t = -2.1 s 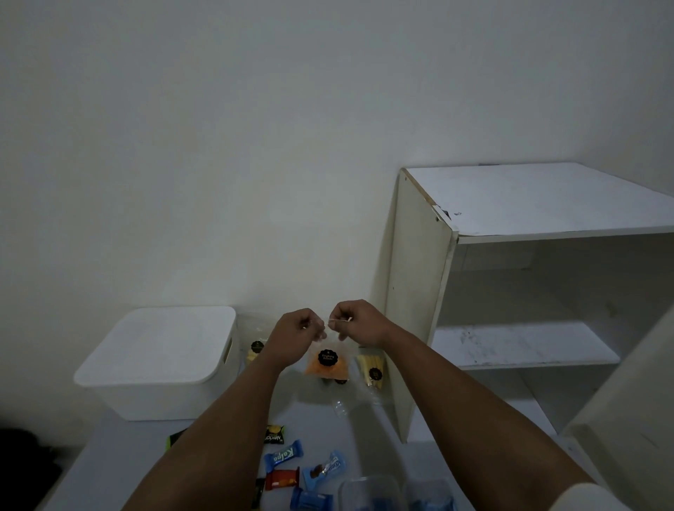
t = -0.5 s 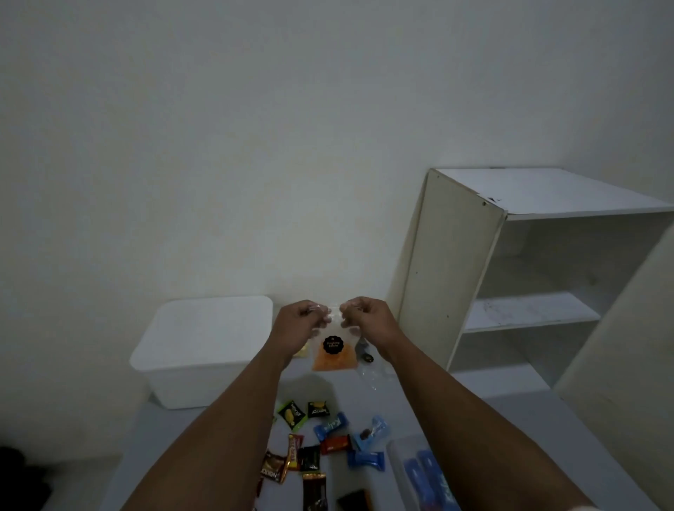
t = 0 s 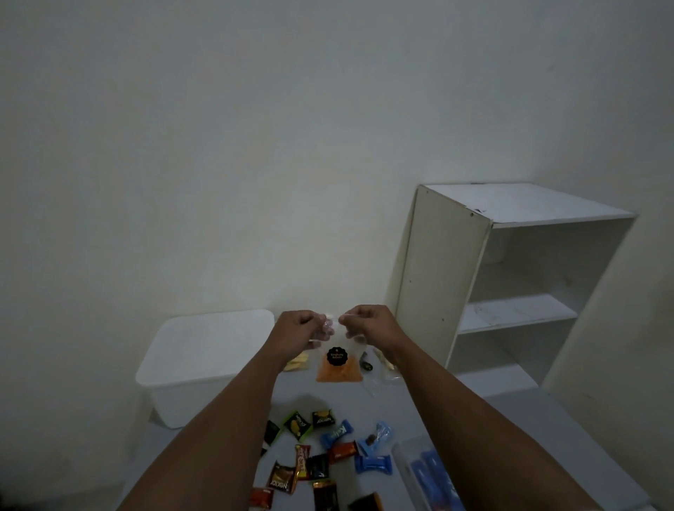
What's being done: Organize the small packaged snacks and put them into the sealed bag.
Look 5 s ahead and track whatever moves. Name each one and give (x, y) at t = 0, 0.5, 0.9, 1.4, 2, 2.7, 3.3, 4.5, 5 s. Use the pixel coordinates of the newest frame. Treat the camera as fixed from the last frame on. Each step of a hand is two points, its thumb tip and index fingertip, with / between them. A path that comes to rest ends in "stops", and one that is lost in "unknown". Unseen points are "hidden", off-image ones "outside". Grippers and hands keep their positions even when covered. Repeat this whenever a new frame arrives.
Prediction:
clear zip bag of orange snacks: (338, 358) (341, 367) (341, 363) (334, 357) (323, 342) stops
clear zip bag of dark snacks: (366, 366) (366, 366) (366, 366) (366, 366) (366, 366) (359, 373) (354, 375) (362, 399) (354, 384)
left hand: (322, 317)/(331, 324) (322, 323)/(332, 335) (325, 324)/(332, 333) (326, 362)/(328, 357) (314, 349)/(315, 351) (345, 367)/(342, 371) (350, 374)/(342, 365) (375, 376)/(363, 381) (348, 349)/(348, 361)
right hand: (341, 320)/(343, 324) (348, 327)/(348, 334) (353, 342)/(354, 349) (344, 342)/(342, 346) (334, 334)/(329, 332) (364, 353)/(369, 349) (366, 368)/(370, 367) (368, 361)/(369, 361) (361, 351)/(361, 352)

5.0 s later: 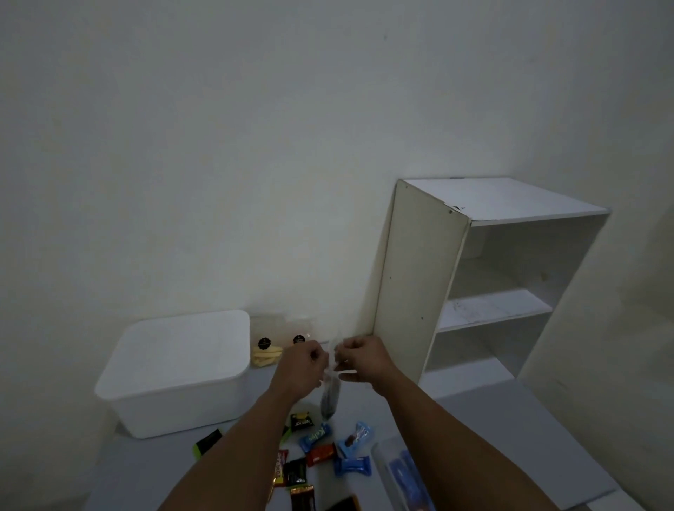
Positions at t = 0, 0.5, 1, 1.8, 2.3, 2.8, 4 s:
clear zip bag of dark snacks: (331, 388) (332, 372) (329, 372) (380, 362) (373, 341) (370, 346) (315, 347)
left hand: (323, 355)/(323, 367) (318, 354)/(309, 363) (320, 364)/(309, 370) (364, 326)/(371, 330) (359, 310)/(359, 317) (363, 308)/(365, 315) (312, 307)/(312, 315)
right hand: (337, 356)/(337, 357) (345, 355)/(335, 356) (340, 373)/(328, 353) (397, 331)/(385, 331) (379, 306)/(378, 308) (372, 306)/(371, 308) (321, 311)/(324, 314)

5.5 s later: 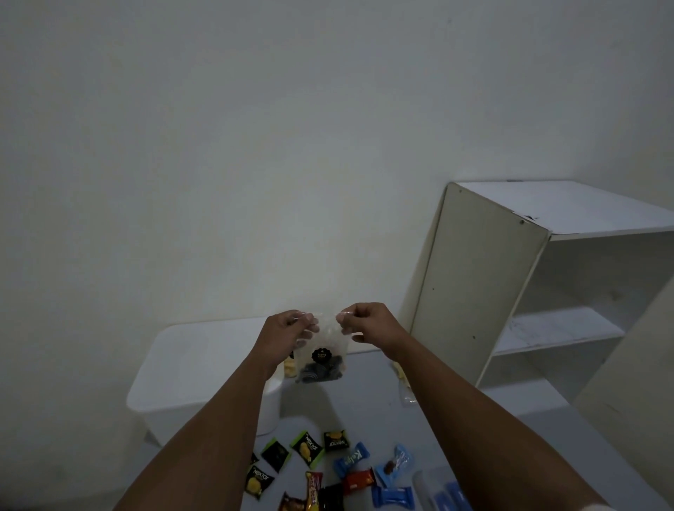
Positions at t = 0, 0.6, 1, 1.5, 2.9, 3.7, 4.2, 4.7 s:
clear zip bag of dark snacks: (321, 356) (320, 355) (322, 355) (325, 352) (375, 376) (368, 352) stops
left hand: (309, 316)/(316, 323) (309, 313)/(316, 321) (311, 314)/(317, 320) (312, 312)/(318, 319) (358, 346)/(361, 347) (359, 347)/(360, 354) (353, 346)/(350, 353) (398, 395)/(392, 389)
right hand: (339, 318)/(339, 322) (340, 318)/(344, 323) (346, 319)/(347, 325) (353, 315)/(352, 319) (388, 357)/(385, 359) (386, 352)/(382, 353) (393, 350)/(388, 346) (420, 393)/(426, 388)

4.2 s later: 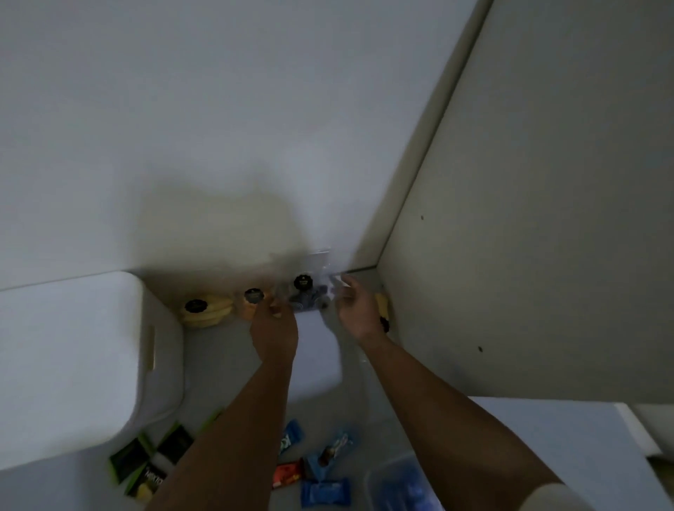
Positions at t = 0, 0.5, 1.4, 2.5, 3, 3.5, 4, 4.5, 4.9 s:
clear zip bag of yellow stick snacks: (382, 316) (376, 324) (356, 331) (276, 372) (250, 362) (237, 388) (225, 402) (213, 400) (223, 391)
left hand: (283, 297)/(283, 299) (348, 362)/(344, 345) (332, 343)/(338, 322) (233, 486)/(222, 507) (190, 482)/outside (134, 460)/(144, 487) (74, 472)/(92, 491) (76, 468)/(91, 488) (89, 460)/(108, 469)
right hand: (347, 297)/(341, 288) (380, 356)/(391, 343) (359, 362)/(360, 365) (244, 479)/(239, 459) (251, 443)/(236, 430) (162, 467)/(170, 440) (132, 489)/(158, 462) (128, 491)/(151, 476) (147, 481)/(180, 462)

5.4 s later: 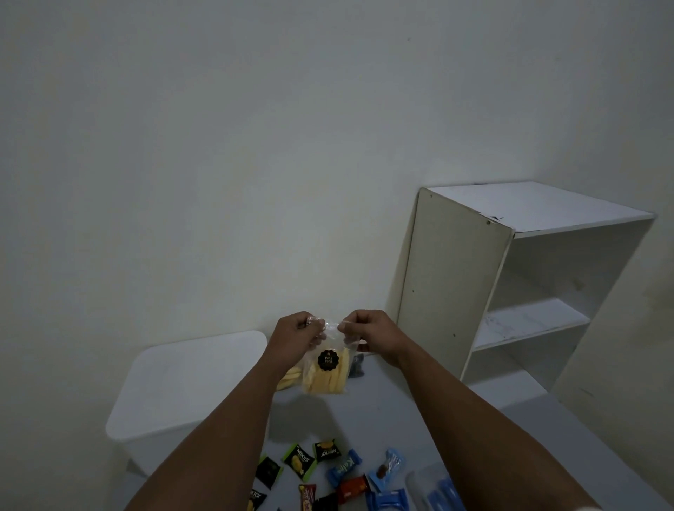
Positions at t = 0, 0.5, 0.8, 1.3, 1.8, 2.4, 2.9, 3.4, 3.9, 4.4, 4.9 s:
clear zip bag of yellow stick snacks: (327, 361) (324, 362) (324, 359) (331, 359) (329, 363) (331, 369) (336, 370) (371, 388) (385, 358) (380, 348) (377, 343)
left hand: (321, 321)/(323, 331) (320, 324)/(322, 329) (319, 321)/(321, 327) (317, 322)/(323, 331) (312, 323)/(322, 334) (319, 328)/(329, 339) (323, 334)/(331, 345) (351, 362)/(357, 367) (377, 372)/(378, 373) (377, 353)/(371, 351) (372, 354)/(364, 354)
right hand: (338, 328)/(342, 333) (344, 329)/(346, 334) (346, 325)/(347, 332) (343, 326)/(347, 333) (338, 327)/(343, 334) (335, 332)/(339, 338) (357, 344)/(363, 354) (386, 378)/(383, 381) (397, 352)/(392, 349) (391, 345)/(387, 342) (388, 345)/(390, 345)

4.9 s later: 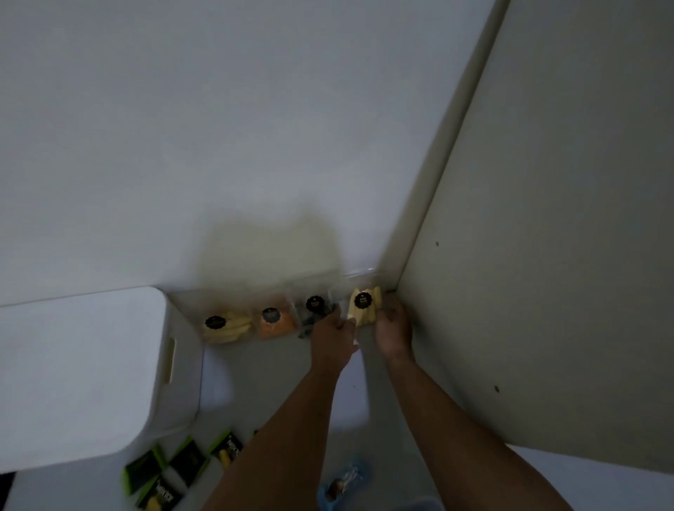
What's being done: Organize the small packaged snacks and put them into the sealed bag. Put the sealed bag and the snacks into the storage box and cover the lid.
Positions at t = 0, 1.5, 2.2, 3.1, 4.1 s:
white storage box lid: (58, 379) (74, 367) (16, 346) (298, 404) (336, 374)
left hand: (350, 323)/(341, 312) outside outside (168, 429)/(172, 435) (269, 418)/(267, 376)
right hand: (380, 305)/(388, 298) (124, 391)/(146, 392) (59, 366)/(82, 356) (406, 448)/(396, 437) (366, 393)/(404, 379)

